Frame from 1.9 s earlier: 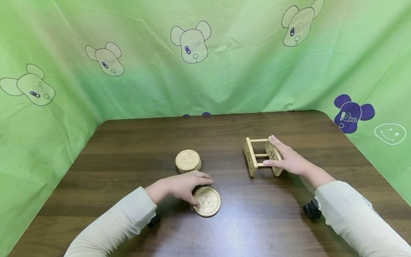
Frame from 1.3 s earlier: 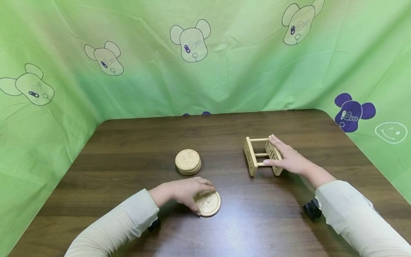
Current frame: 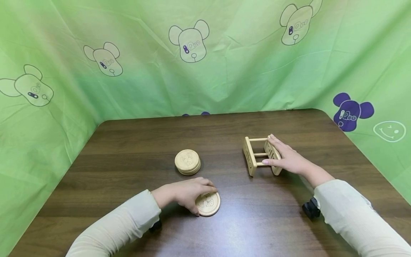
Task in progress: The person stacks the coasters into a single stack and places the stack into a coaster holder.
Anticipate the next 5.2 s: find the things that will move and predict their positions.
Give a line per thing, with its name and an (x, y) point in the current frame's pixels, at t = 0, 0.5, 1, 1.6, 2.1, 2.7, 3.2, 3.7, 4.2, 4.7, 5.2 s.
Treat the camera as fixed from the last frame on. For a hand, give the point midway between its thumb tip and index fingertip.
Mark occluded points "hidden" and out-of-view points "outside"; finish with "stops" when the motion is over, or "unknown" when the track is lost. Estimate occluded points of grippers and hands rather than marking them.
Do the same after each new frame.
round wooden coaster: (207, 202) (206, 195) (202, 180) (194, 166) (191, 159) stops
left hand: (219, 203) (218, 195) (214, 180) (206, 166) (203, 159) (199, 156) (199, 157) (200, 157) (199, 158) (201, 154) (196, 154)

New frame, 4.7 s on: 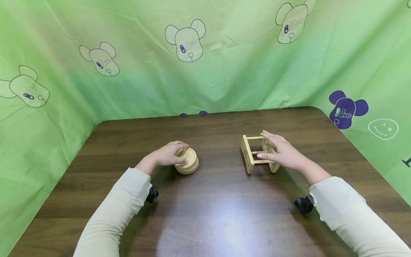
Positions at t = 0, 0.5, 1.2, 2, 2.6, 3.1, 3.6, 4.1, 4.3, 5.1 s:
round wooden coaster: (186, 158) (186, 158) (186, 158) (186, 158) (184, 157) (180, 158) (182, 159) (188, 154) (194, 152) (220, 142)
stack of round wooden coasters: (187, 163) (187, 163) (187, 163) (187, 161) (186, 161) (184, 160) (187, 160) (194, 156) (200, 154) (227, 144)
left hand: (199, 153) (194, 153) (193, 155) (194, 155) (193, 154) (190, 155) (192, 156) (198, 151) (203, 148) (229, 137)
right hand: (270, 143) (251, 142) (222, 159) (208, 164) (206, 163) (205, 162) (203, 161) (209, 157) (215, 153) (242, 143)

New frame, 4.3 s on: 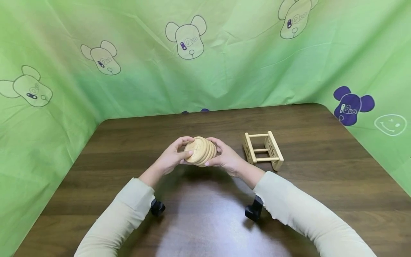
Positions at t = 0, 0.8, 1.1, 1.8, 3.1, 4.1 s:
round wooden coaster: (196, 150) (221, 139) (231, 138) (248, 138) (261, 139) (258, 147)
stack of round wooden coasters: (201, 152) (227, 141) (238, 140) (255, 139) (269, 140) (264, 147)
left hand: (205, 146) (231, 135) (240, 134) (257, 134) (273, 133) (270, 139)
right hand: (216, 152) (244, 141) (254, 140) (270, 140) (284, 138) (279, 145)

